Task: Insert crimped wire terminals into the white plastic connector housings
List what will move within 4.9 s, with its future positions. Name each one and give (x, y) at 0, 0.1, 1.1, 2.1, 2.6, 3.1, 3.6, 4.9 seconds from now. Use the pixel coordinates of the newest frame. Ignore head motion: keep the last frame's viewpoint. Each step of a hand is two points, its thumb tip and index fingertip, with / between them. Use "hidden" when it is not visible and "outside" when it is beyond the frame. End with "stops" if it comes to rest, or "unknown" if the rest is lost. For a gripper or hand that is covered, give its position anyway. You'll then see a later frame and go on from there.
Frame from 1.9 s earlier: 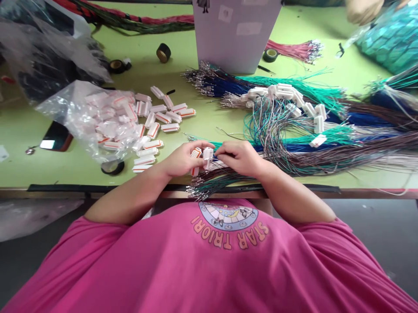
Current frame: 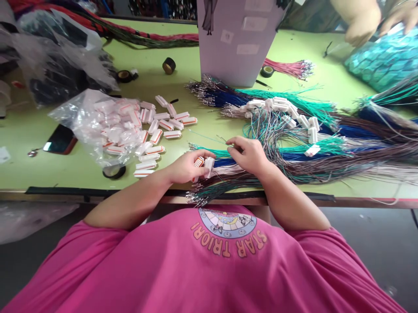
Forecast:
white plastic connector housing: (209, 166) (210, 163) (209, 161) (209, 161) (213, 156) (282, 108) hidden hidden
white plastic connector housing: (199, 163) (199, 160) (198, 158) (198, 156) (195, 154) (191, 149) (187, 144) (201, 156)
white plastic connector housing: (197, 176) (197, 176) (196, 175) (197, 174) (194, 170) (190, 166) (187, 162) (188, 169)
left hand: (210, 171)/(214, 159) (212, 170)/(215, 157) (212, 167)/(214, 153) (212, 166)/(212, 153) (211, 161)/(212, 144) (205, 167)/(215, 163) (194, 149)/(190, 145) (208, 163)/(198, 153)
right hand: (229, 150)/(224, 146) (219, 163)/(211, 157) (226, 160)/(223, 162) (224, 163)/(224, 167) (229, 168)/(227, 158) (278, 114)/(274, 110) (243, 178)/(243, 181) (237, 195)/(229, 194)

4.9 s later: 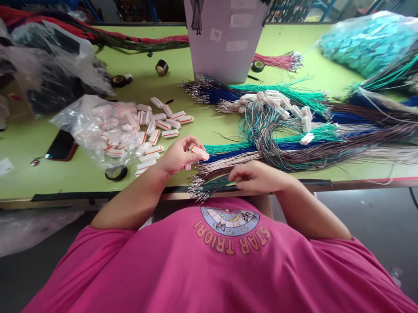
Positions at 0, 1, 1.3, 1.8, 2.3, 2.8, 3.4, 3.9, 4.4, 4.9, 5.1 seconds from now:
white plastic connector housing: (199, 152) (203, 153) (203, 154) (205, 156) (202, 158) (202, 160) (204, 163) (204, 161) (203, 159) (206, 162) (207, 161)
white plastic connector housing: (187, 165) (189, 169) (190, 170) (192, 172) hidden hidden (187, 175) (187, 174) (188, 173) (191, 175) (192, 175)
left hand: (206, 158)/(196, 149) (205, 155)/(209, 141) (208, 161)/(209, 145) (209, 163)/(209, 148) (203, 167)/(209, 151) (204, 168)/(210, 153) (205, 170)/(210, 156) (205, 168)/(209, 153) (206, 168)/(209, 152) (210, 170)/(211, 155) (211, 169)/(211, 154)
right hand: (237, 186)/(229, 187) (213, 156)/(214, 162) (212, 158)/(212, 163) (211, 160)/(209, 165) (230, 169)/(231, 172) (233, 168)/(229, 172) (218, 168)/(212, 171) (214, 164)/(210, 167) (216, 165)/(220, 171) (215, 164)/(218, 171) (213, 163)/(216, 170)

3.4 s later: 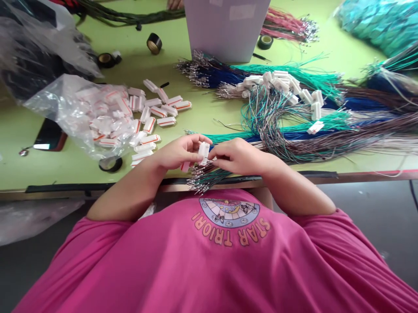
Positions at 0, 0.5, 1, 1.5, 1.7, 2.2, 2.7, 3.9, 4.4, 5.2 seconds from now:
white plastic connector housing: (204, 153) (203, 151) (203, 149) (206, 152) (207, 151) (203, 155) (201, 159) (204, 149) (207, 148) (211, 148)
left hand: (205, 161)/(210, 145) (205, 159)/(209, 142) (206, 158)/(209, 141) (210, 161)/(211, 144) (211, 159)/(211, 143) (205, 164)/(210, 149) (203, 169)/(210, 156) (207, 159)/(210, 142) (211, 155)/(212, 139) (215, 155)/(215, 141)
right hand: (218, 159)/(212, 162) (215, 155)/(210, 158) (217, 155)/(221, 162) (215, 155)/(219, 161) (214, 153)/(217, 160) (240, 136)/(235, 139) (238, 150)/(235, 154) (216, 150)/(212, 154) (218, 150)/(218, 155) (218, 148)/(219, 155)

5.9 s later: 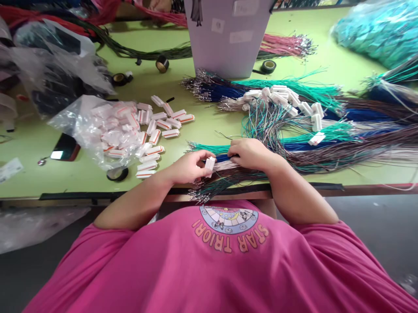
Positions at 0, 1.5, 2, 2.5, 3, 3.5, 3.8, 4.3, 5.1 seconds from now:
white plastic connector housing: (210, 166) (210, 158) (212, 159) (211, 159) (211, 167) (210, 161) (210, 161) stops
left hand: (212, 174)/(214, 161) (214, 163)/(215, 149) (216, 165)/(217, 150) (214, 165)/(215, 152) (213, 173)/(216, 162) (213, 167)/(216, 153) (213, 163)/(215, 152) stops
right hand: (232, 157)/(229, 159) (226, 156)/(225, 161) (223, 158)/(223, 165) (220, 155)/(221, 160) (225, 146)/(224, 150) (233, 140)/(228, 140) (230, 146)/(225, 143) (226, 154)/(221, 156) (228, 154)/(226, 159)

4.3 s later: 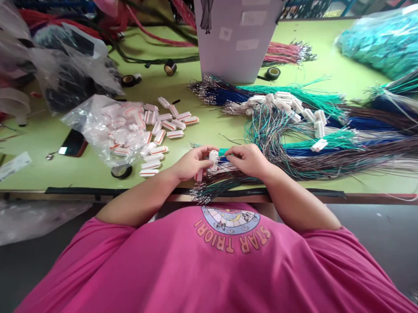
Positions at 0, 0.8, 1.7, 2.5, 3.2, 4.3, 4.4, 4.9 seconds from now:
white plastic connector housing: (213, 161) (213, 160) (215, 162) (282, 99) hidden hidden hidden hidden
white plastic connector housing: (199, 175) (199, 175) (201, 175) (203, 165) (205, 156) (208, 154) stops
left hand: (214, 164)/(219, 152) (215, 164)/(219, 151) (219, 165)/(219, 155) (219, 172)/(227, 169) (205, 162)/(205, 143) (211, 158)/(209, 145) (212, 160)/(211, 146) (207, 153)/(211, 152)
right hand: (229, 156)/(224, 159) (231, 157)/(229, 161) (222, 158)/(222, 164) (285, 96)/(282, 118) (202, 167)/(210, 170) (237, 186)/(234, 189) (237, 187)/(235, 191) (260, 179)/(255, 184)

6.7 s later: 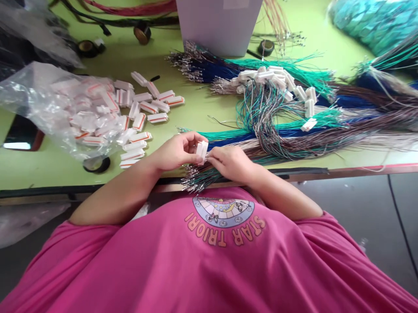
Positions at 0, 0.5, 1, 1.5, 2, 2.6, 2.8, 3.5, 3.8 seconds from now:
white plastic connector housing: (201, 151) (200, 159) (199, 160) (200, 155) (200, 153) (200, 153) (200, 152) (201, 159) (200, 165)
left hand: (206, 163)/(205, 145) (201, 169)/(206, 153) (200, 172)/(206, 155) (202, 164)/(205, 147) (202, 164)/(205, 145) (203, 163)/(206, 145) (205, 164)/(205, 145) (206, 170)/(206, 154) (200, 173)/(208, 161)
right hand: (213, 155)/(213, 158) (244, 156)/(243, 161) (262, 145)/(260, 148) (211, 155)/(206, 158) (216, 156)/(215, 159) (213, 159)/(216, 168) (214, 162)/(215, 171) (217, 156)/(216, 164) (239, 147)/(240, 153)

